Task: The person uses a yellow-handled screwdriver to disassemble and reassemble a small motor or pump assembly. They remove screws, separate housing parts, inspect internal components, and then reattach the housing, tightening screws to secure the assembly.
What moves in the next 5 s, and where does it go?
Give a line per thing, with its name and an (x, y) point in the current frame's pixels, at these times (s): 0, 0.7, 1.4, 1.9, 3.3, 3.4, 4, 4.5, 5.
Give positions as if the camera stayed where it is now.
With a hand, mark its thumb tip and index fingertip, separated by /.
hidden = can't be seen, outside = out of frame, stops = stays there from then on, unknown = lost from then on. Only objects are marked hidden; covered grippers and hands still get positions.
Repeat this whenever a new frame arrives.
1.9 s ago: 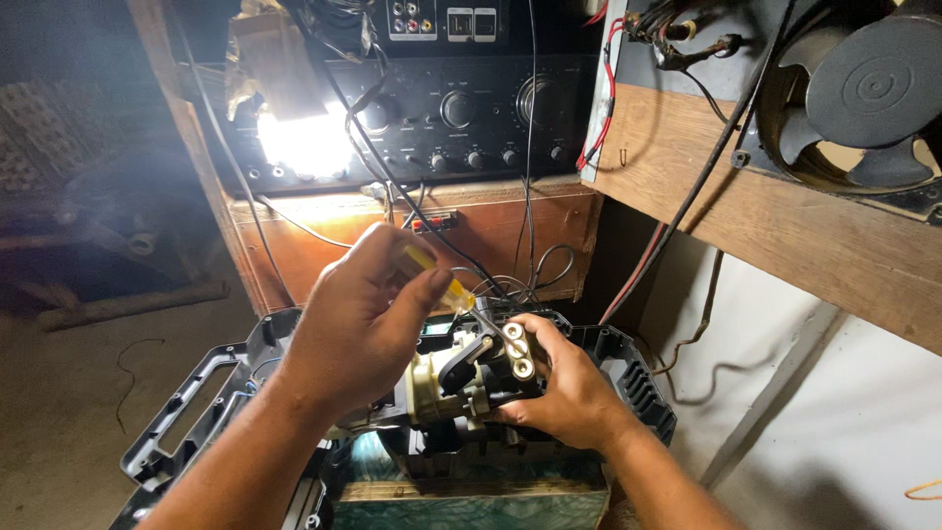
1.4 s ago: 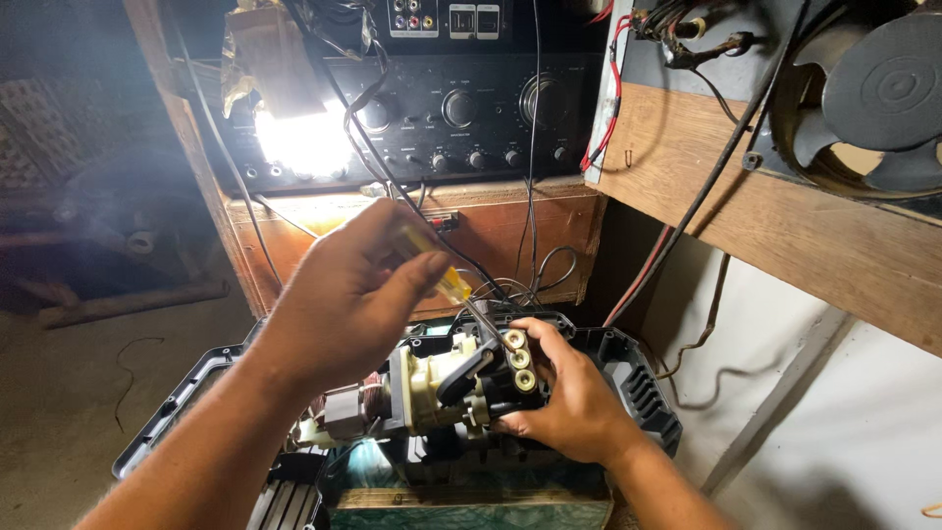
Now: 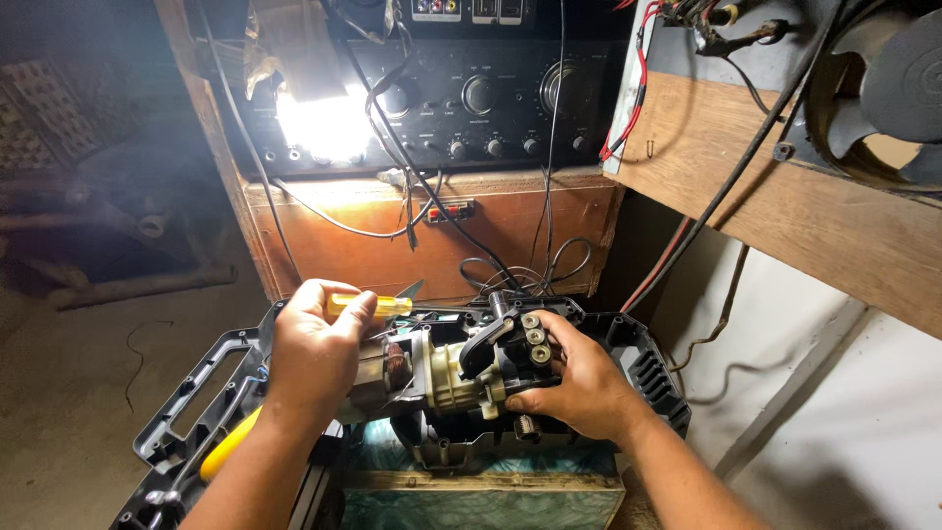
yellow-handled screwdriver: (393, 306) (373, 315) (391, 305) (370, 309) (360, 297) (361, 300) (366, 301) (375, 300) (367, 299)
motor and pump assembly: (449, 374) (443, 373) (448, 366) (424, 350) (438, 348) stops
left hand: (371, 296)/(366, 294) (342, 298)/(343, 301) (376, 291)/(370, 295) (362, 293)/(355, 298) (347, 288)/(329, 285) (352, 289)/(334, 286) (361, 295)/(348, 288) stops
right hand: (509, 406)/(515, 318) (505, 410)/(518, 311) (513, 374)/(519, 312) (479, 354)/(524, 252) (505, 303)/(510, 283) (512, 301)/(508, 297) (514, 293)/(506, 308) stops

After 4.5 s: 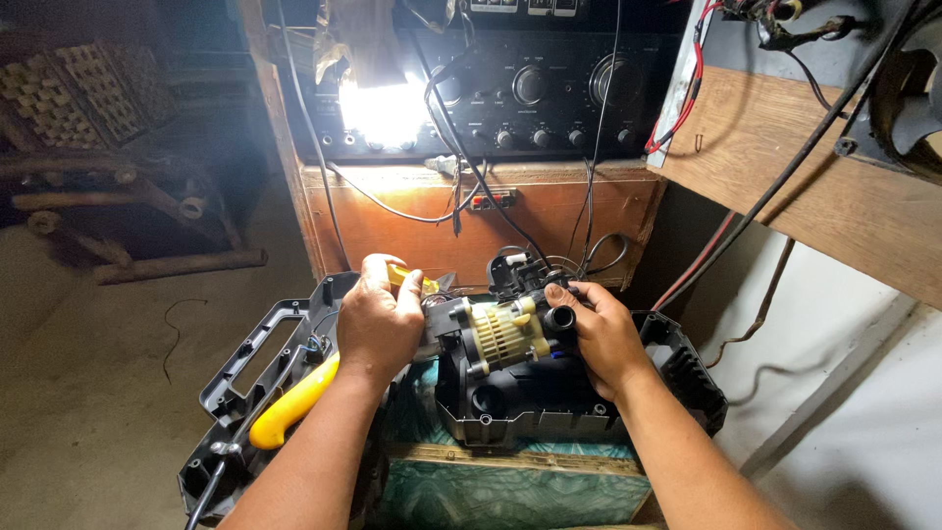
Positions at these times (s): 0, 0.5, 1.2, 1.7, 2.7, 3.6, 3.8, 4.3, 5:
yellow-handled screwdriver: (422, 283) (415, 281) (412, 275) (410, 272) (433, 319) (450, 324) (446, 330) (452, 325) (472, 264)
motor and pump assembly: (483, 333) (481, 333) (483, 323) (480, 320) (476, 316) (477, 313) (480, 315) (478, 308) (490, 314)
left hand: (414, 275)/(399, 270) (414, 275)/(399, 271) (420, 267)/(400, 266) (417, 264)/(400, 267) (398, 349)/(401, 317) (416, 364)/(421, 328) (416, 360)/(420, 327) (420, 368)/(422, 332) (446, 271)/(442, 254)
right hand: (559, 286)/(547, 295) (563, 283)/(547, 291) (567, 298)/(550, 282) (549, 313)/(553, 275) (549, 307)/(555, 271) stops

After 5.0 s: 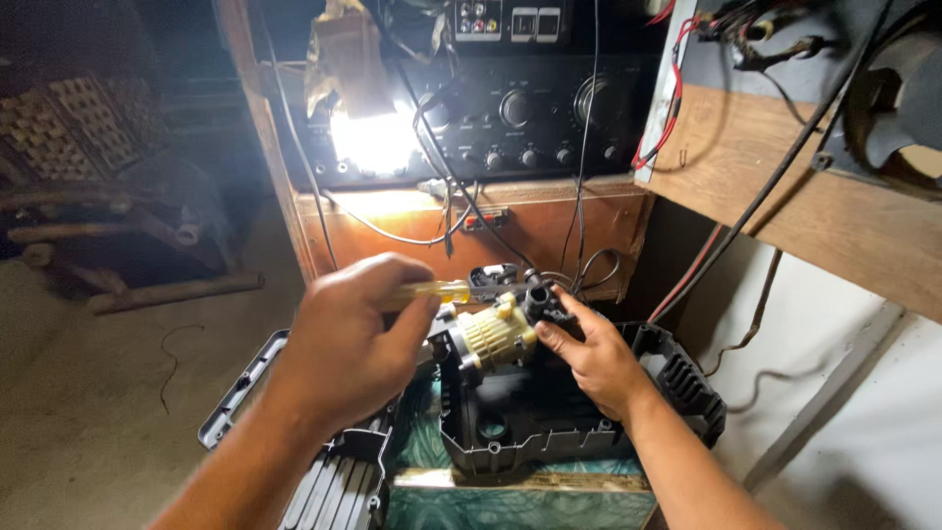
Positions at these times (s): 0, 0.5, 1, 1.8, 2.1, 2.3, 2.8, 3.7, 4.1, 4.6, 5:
yellow-handled screwdriver: (456, 290) (535, 252) (539, 257) (530, 264) (537, 257) (545, 278) (542, 296) (549, 285) (548, 263) (531, 270) (554, 311)
motor and pump assembly: (478, 336) (480, 342) (478, 348) (477, 347) (475, 351) (474, 364) (476, 369) (471, 369) (470, 361) (470, 363) (457, 360)
left hand: (431, 299)/(426, 281) (549, 258)/(545, 254) (549, 266)/(539, 255) (537, 259)/(520, 244) (545, 269)/(532, 256) (552, 291)/(539, 269) (551, 314)/(544, 291) (554, 299)/(538, 284) (553, 277)/(545, 258) (538, 285)/(531, 278) (552, 324)/(540, 308)
right hand: (538, 325)/(533, 291) (536, 327)/(536, 289) (529, 330)/(546, 295) (527, 325)/(538, 301) (521, 347)/(538, 305) (522, 375)/(537, 307) (519, 375)/(521, 311) (517, 377)/(540, 313) (520, 368)/(539, 304) (526, 374)/(542, 312) (517, 376)/(526, 313)

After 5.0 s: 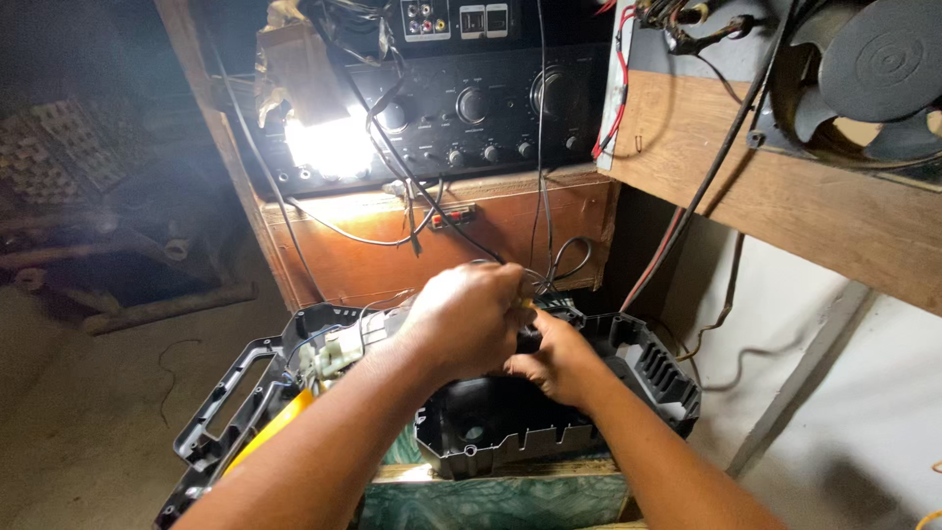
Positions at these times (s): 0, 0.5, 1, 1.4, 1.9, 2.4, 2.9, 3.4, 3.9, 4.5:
yellow-handled screwdriver: (525, 302) (493, 244) (510, 310) (508, 284) (518, 283) (512, 275) (530, 260) (483, 240) (387, 290) (370, 312)
left hand: (525, 315)/(512, 300) (505, 251)/(509, 254) (523, 325)/(515, 308) (515, 312)/(507, 302) (521, 290)/(497, 289) (526, 287)/(506, 278) (520, 279)/(519, 267) (492, 230)/(487, 229) (382, 283)/(370, 277) (358, 294)/(358, 296)
right hand: (502, 369)/(508, 305) (507, 363)/(516, 297) (499, 369)/(519, 304) (503, 361)/(512, 294) (509, 369)/(524, 308) (495, 371)/(528, 302) (506, 366)/(513, 302) (506, 365)/(511, 303) (489, 366)/(506, 284) (489, 394)/(527, 286)

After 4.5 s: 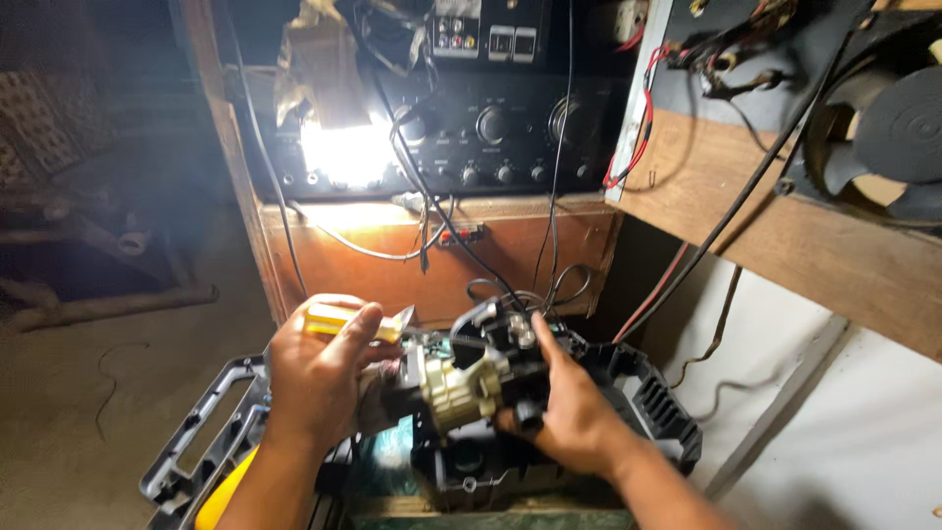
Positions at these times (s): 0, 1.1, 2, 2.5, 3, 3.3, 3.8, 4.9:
yellow-handled screwdriver: (380, 327) (315, 339) (332, 344) (331, 325) (278, 303) (316, 320) (311, 318) (307, 368)
motor and pump assembly: (449, 386) (439, 388) (460, 367) (456, 378) (452, 367) (442, 357) (443, 364) (461, 357)
left hand: (370, 307)/(368, 308) (339, 334)/(335, 331) (355, 342)/(356, 331) (352, 319)/(350, 324) (301, 294)/(304, 284) (329, 319)/(333, 302) (311, 310)/(324, 297) (301, 359)/(319, 356)
right hand: (494, 422)/(538, 312) (501, 342)/(493, 338) (538, 291)/(520, 316) (513, 401)/(527, 307) (510, 351)/(532, 295) (507, 317)/(500, 324) (511, 345)/(517, 309) (515, 334)/(506, 332)

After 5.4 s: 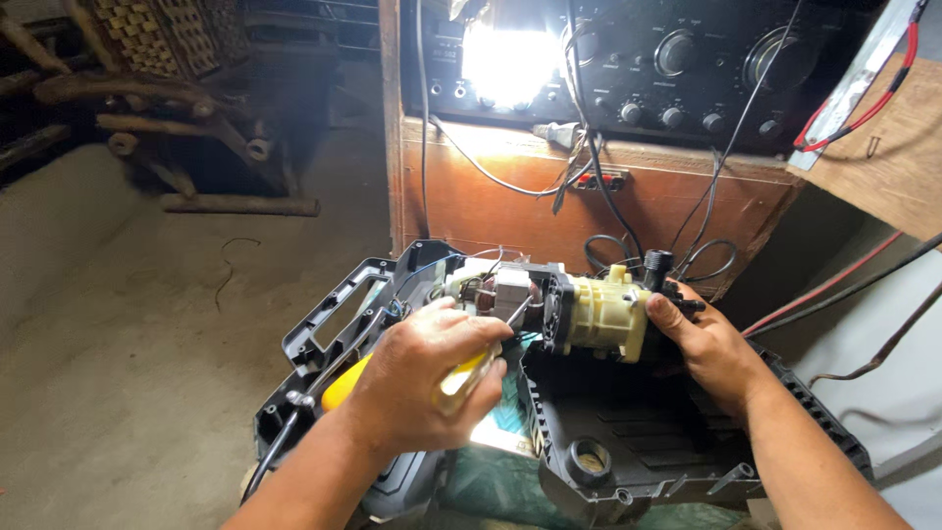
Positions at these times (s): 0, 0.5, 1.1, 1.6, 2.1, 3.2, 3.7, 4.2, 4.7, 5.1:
yellow-handled screwdriver: (478, 362) (446, 309) (443, 290) (452, 275) (441, 273) (429, 276) (403, 265) (410, 281) (413, 285) (428, 295)
left hand: (498, 373)/(508, 335) (485, 311)/(493, 311) (470, 287)/(489, 288) (486, 271)/(498, 281) (474, 268)/(486, 277) (435, 264)/(457, 265) (401, 255)/(425, 261) (433, 276)/(447, 282) (441, 279)/(453, 286) (453, 286)/(458, 286)

